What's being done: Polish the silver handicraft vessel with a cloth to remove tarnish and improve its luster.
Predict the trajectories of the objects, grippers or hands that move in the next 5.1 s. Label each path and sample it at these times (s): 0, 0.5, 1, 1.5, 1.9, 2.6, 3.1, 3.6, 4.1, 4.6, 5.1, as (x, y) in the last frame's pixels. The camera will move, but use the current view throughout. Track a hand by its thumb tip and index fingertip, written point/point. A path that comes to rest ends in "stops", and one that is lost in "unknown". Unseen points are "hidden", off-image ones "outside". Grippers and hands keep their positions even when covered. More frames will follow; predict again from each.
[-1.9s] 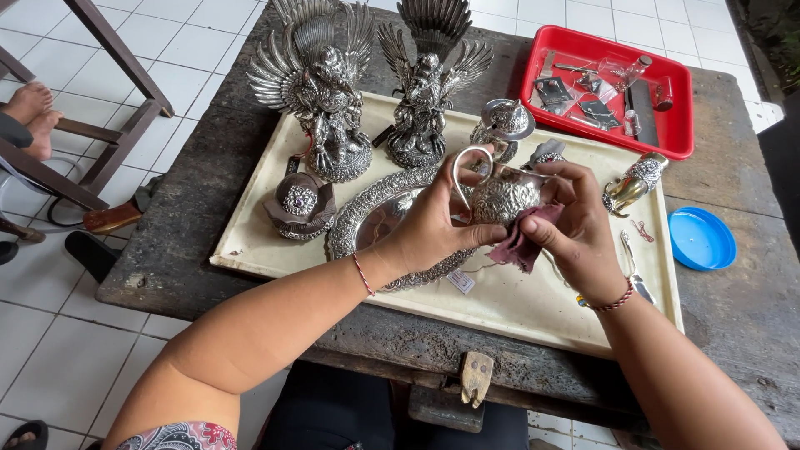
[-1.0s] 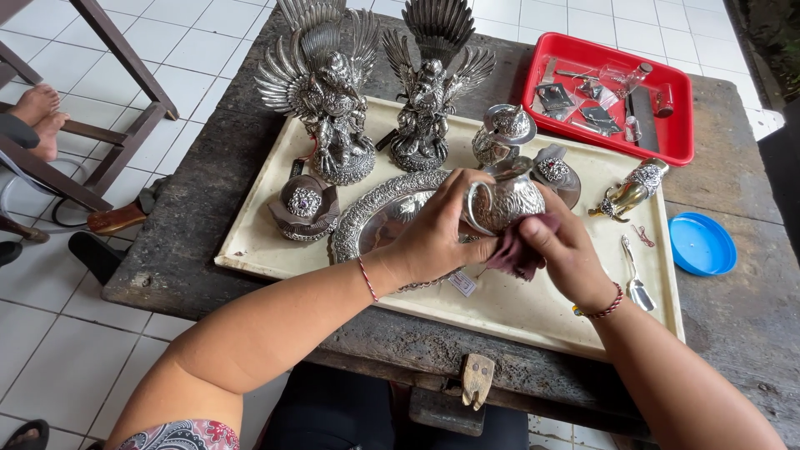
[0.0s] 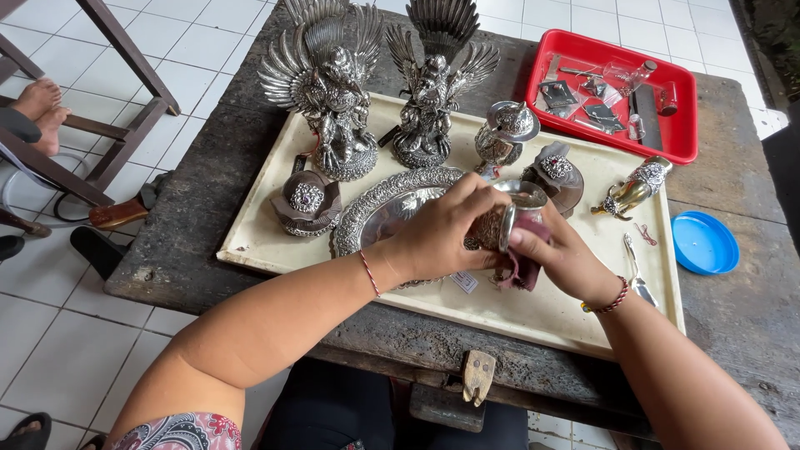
small embossed silver jug: (510, 214) (514, 212) (514, 212) (512, 206) (512, 199) (512, 198) (506, 195) (513, 200) stops
maroon polishing cloth: (525, 252) (521, 258) (523, 255) (536, 239) (540, 235) (542, 235) (532, 235) (543, 237) stops
left hand: (511, 262)/(505, 207) (510, 262)/(525, 194) (510, 259)/(525, 180) (512, 240)/(519, 157) (509, 234)/(512, 151) (509, 237)/(508, 152) (504, 231)/(508, 150) (507, 243)/(512, 154) (514, 244)/(517, 153) (517, 244)/(516, 152) (501, 224)/(502, 162)
right hand: (505, 236)/(505, 215) (509, 237)/(507, 205) (510, 234)/(508, 205) (545, 214)/(526, 190) (554, 196)/(524, 182) (552, 192)/(530, 192) (549, 193)/(526, 198) (552, 191)/(535, 198) (551, 194)/(532, 187) (548, 190)/(524, 199) (552, 194)/(532, 198)

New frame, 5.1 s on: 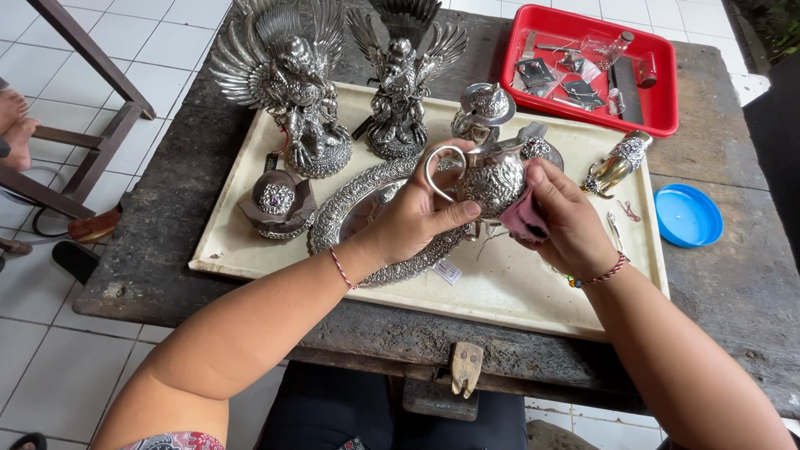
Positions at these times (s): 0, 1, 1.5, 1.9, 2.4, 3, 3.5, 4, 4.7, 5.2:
small embossed silver jug: (490, 180) (492, 184) (501, 189) (501, 190) (493, 190) (489, 190) (490, 183) (484, 182) (480, 167) (478, 176)
maroon polishing cloth: (524, 215) (511, 221) (524, 222) (528, 213) (508, 215) (493, 190) (501, 192) (496, 203) (502, 223) (499, 194)
left hand: (481, 206)/(478, 141) (491, 216)/(468, 124) (493, 215)/(488, 129) (495, 218)/(504, 148) (494, 224)/(495, 155) (471, 176)/(480, 149) (477, 194)/(477, 158) (484, 209)/(478, 164) (465, 172)/(462, 149) (472, 174)/(470, 151)
right hand: (533, 171)/(513, 177) (506, 201)/(517, 173) (527, 193)/(508, 184) (536, 175)/(526, 184) (515, 187)/(508, 181) (518, 180)/(508, 170) (538, 172)/(508, 163) (496, 191)/(491, 179) (484, 225)/(497, 213) (516, 174)/(531, 162)

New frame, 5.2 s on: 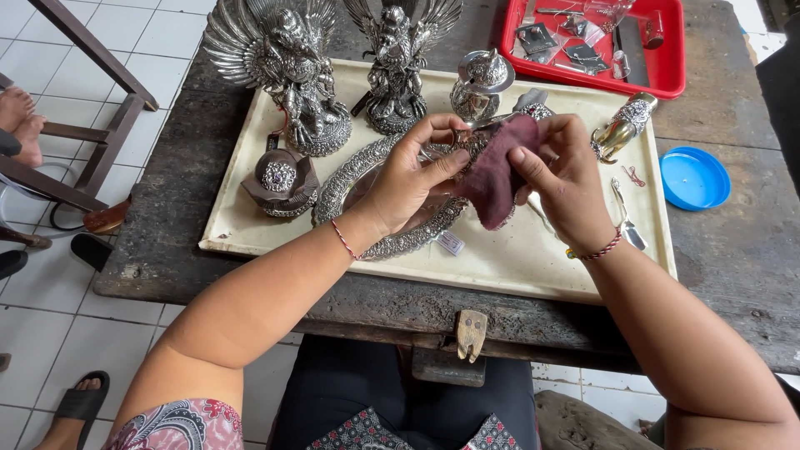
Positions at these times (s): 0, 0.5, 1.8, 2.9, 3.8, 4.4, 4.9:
maroon polishing cloth: (499, 171) (500, 179) (509, 162) (494, 189) (496, 185) (487, 187) (488, 185)
left hand: (468, 151)/(466, 128) (470, 152)/(470, 129) (472, 157)/(469, 133) (472, 162)/(475, 147) stops
right hand: (515, 150)/(531, 136) (515, 151)/(504, 131) (512, 154)/(529, 122) (485, 183)/(490, 167) (498, 174)/(484, 156) (473, 188)/(471, 129) (479, 185)/(477, 130)

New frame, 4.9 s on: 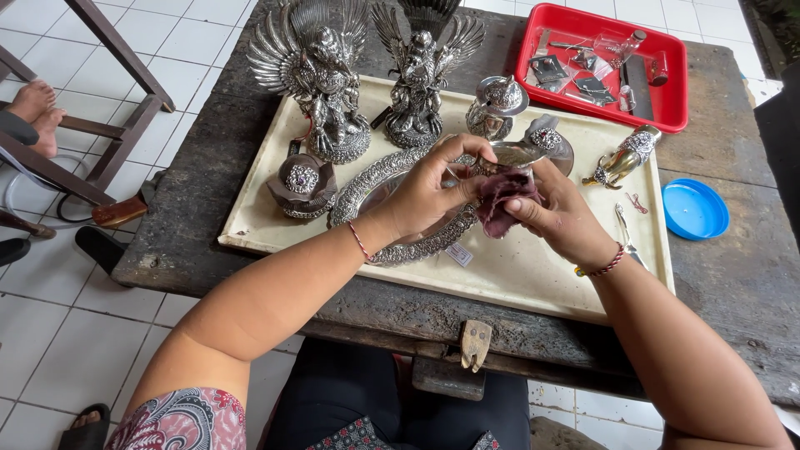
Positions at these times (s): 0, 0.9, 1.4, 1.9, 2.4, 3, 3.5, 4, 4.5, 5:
maroon polishing cloth: (504, 201) (510, 205) (510, 203) (501, 202) (503, 203) (501, 208) (505, 196) (509, 191) (524, 190) (516, 194)
left hand: (490, 180)/(495, 160) (491, 185)/(498, 165) (492, 184)/(504, 161) (487, 186)/(495, 169) (490, 177)/(500, 161) (480, 164)/(490, 148) (482, 164)/(492, 148) (486, 171)/(489, 143) (487, 171)/(492, 140) (485, 183)/(498, 142)
right hand: (497, 200)/(495, 150) (509, 189)/(497, 175) (509, 189)/(500, 180) (502, 192)/(497, 178) (498, 193)/(491, 171) (489, 200)/(488, 159) (504, 190)/(498, 167) (510, 185)/(500, 162) (530, 178)/(512, 160) (507, 188)/(503, 157)

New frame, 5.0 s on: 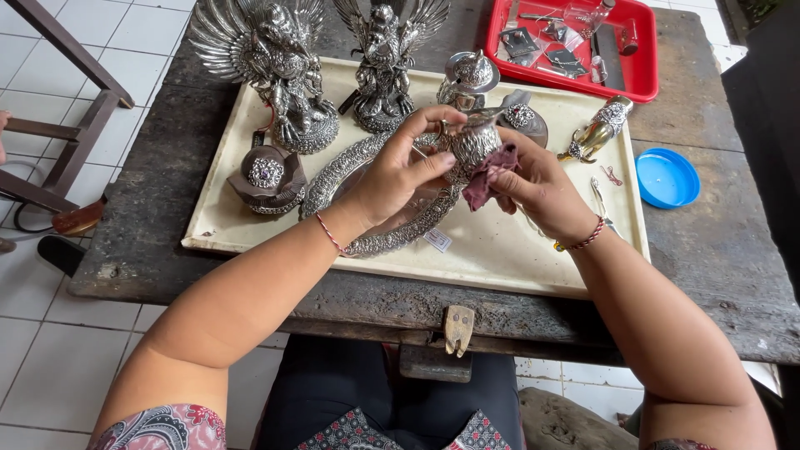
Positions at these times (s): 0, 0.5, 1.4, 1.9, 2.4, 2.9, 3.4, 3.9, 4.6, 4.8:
small embossed silver jug: (475, 145) (471, 141) (462, 163) (468, 153) (469, 164) (462, 156) (460, 163) (463, 158) (462, 164) (471, 173)
maroon polishing cloth: (490, 176) (484, 184) (491, 169) (478, 175) (479, 177) (479, 190) (471, 192) (475, 194) (471, 202) (487, 182)
left hand: (457, 167)/(468, 123) (466, 175)/(463, 108) (474, 203)/(481, 118) (467, 200)/(480, 125) (481, 206)/(479, 138) (470, 197)/(447, 126) (473, 209)/(449, 123) (475, 213)/(455, 120) (474, 210)/(463, 129) (484, 220)/(481, 143)
right hand: (481, 170)/(475, 138) (460, 190)/(471, 121) (493, 156)/(484, 161) (479, 158)/(480, 168) (482, 164)/(481, 169) (479, 180)/(479, 172) (470, 184)/(475, 163) (473, 190)/(483, 157) (467, 193)/(468, 156) (492, 168)/(485, 182)

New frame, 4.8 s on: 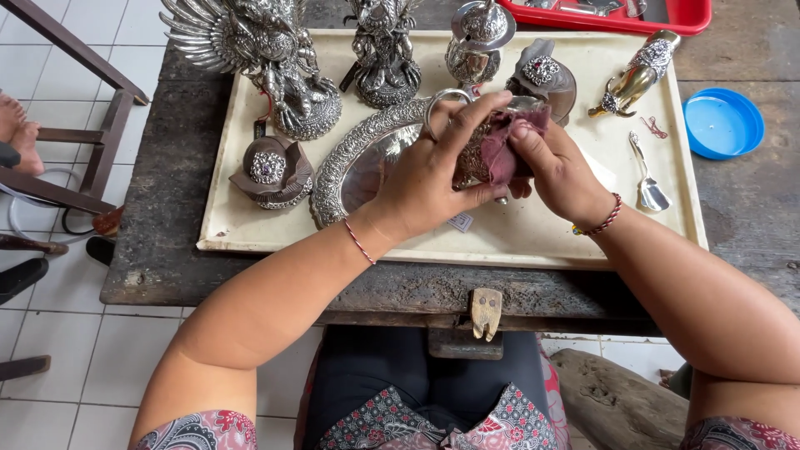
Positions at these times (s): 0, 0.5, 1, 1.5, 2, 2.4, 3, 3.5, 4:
small embossed silver jug: (490, 138) (496, 140) (489, 127) (479, 119) (476, 121) (473, 110) (486, 100) (485, 117) (497, 127)
maroon polishing cloth: (510, 145) (503, 156) (509, 151) (520, 151) (516, 145) (499, 173) (515, 158) stops
left hand: (509, 190)/(500, 101) (509, 193)/(505, 113) (501, 187)/(481, 87) (461, 154)/(470, 55) (470, 147)/(474, 69) (461, 131)/(464, 53) (460, 128)/(470, 69) (487, 157)/(487, 92) (496, 176)/(487, 90)
right hand: (514, 128)/(507, 145) (508, 139)/(504, 147) (514, 138)/(506, 111) (524, 140)/(529, 113) (525, 134)/(504, 125) (486, 159)/(475, 104) (516, 135)/(527, 89) (511, 135)/(509, 102) (515, 131)/(512, 107)

